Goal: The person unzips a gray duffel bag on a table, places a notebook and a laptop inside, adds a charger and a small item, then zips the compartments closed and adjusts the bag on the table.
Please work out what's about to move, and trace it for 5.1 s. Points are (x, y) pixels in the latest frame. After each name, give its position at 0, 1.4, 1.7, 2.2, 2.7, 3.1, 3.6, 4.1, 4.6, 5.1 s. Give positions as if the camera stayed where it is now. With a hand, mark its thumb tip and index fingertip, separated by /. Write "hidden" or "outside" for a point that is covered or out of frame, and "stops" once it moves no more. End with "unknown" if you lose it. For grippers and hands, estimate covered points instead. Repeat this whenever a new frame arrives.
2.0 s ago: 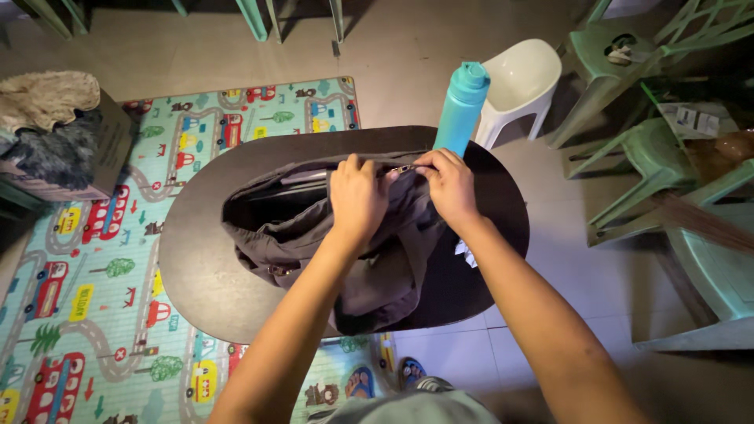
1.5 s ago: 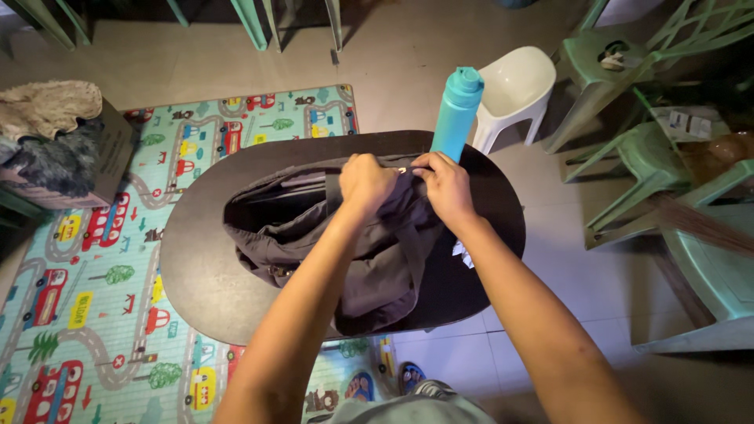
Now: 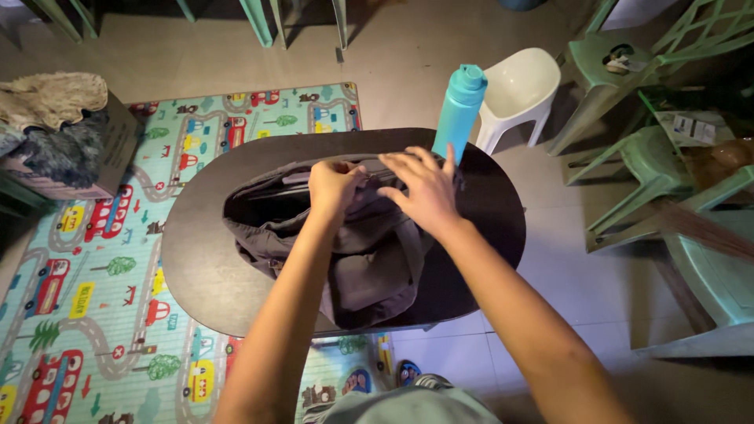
left hand: (363, 169)/(361, 177) (348, 185)/(343, 179) (349, 185)/(337, 186) (330, 221)/(322, 217) (322, 213)/(316, 211) (318, 207)/(313, 196) (316, 191)/(309, 190) (320, 193)/(315, 183) (369, 189)/(350, 173) (369, 177)/(362, 175)
right hand: (384, 192)/(384, 158) (382, 190)/(387, 184) (380, 193)/(385, 179) (360, 210)/(347, 185) (361, 182)/(363, 173) (360, 177)/(363, 168) (368, 165)/(370, 161) (367, 169)/(370, 163) (369, 174)/(379, 164) (382, 191)/(372, 165)

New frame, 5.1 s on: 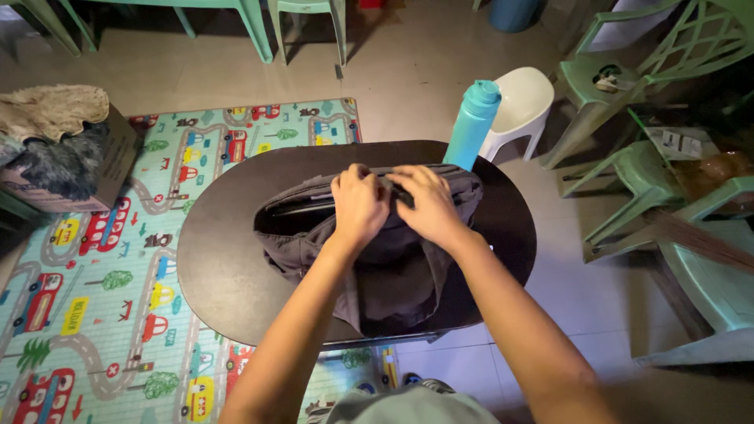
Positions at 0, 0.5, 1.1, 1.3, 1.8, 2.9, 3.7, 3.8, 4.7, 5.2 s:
left hand: (386, 189)/(379, 188) (382, 189)/(371, 190) (335, 198)/(322, 202) (331, 205)/(313, 205) (331, 212)/(319, 216) (314, 214)/(304, 219) (318, 211)/(300, 214) (315, 208)/(299, 212) (304, 213)/(291, 226) (303, 221)/(291, 223)
right hand: (400, 203)/(391, 178) (391, 204)/(391, 184) (386, 207)/(386, 192) (385, 208)/(386, 192) (349, 226)/(348, 195) (344, 221)/(348, 210) (336, 221)/(335, 208) (333, 221)/(336, 209) (330, 224)/(335, 207) (324, 235)/(318, 207)

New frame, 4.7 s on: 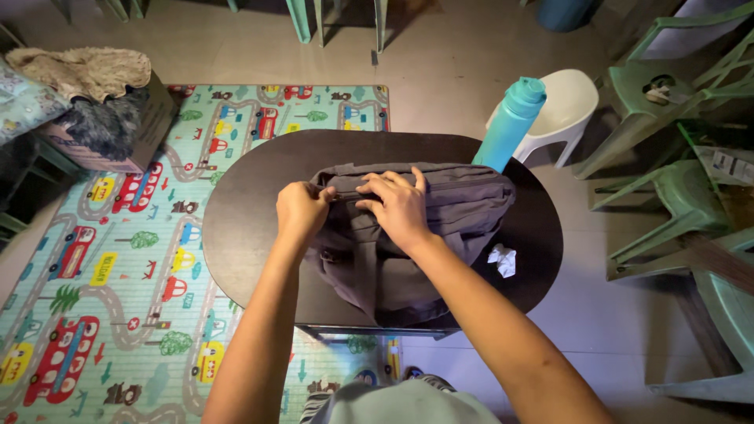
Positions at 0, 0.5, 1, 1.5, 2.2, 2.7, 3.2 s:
gray duffel bag: (398, 234) (396, 235) (397, 235) (393, 232) (392, 229) (388, 230) (387, 220)
left hand: (333, 190)/(318, 202) (331, 198)/(319, 199) (327, 198)/(312, 203) (294, 205)/(283, 214) (278, 194)/(257, 186) (299, 201)/(299, 188) (301, 232)/(297, 216)
right hand: (358, 204)/(364, 188) (350, 214)/(348, 185) (346, 205)/(352, 187) (348, 203)/(353, 187) (405, 197)/(410, 175) (463, 214)/(478, 219) (456, 172)/(463, 177)

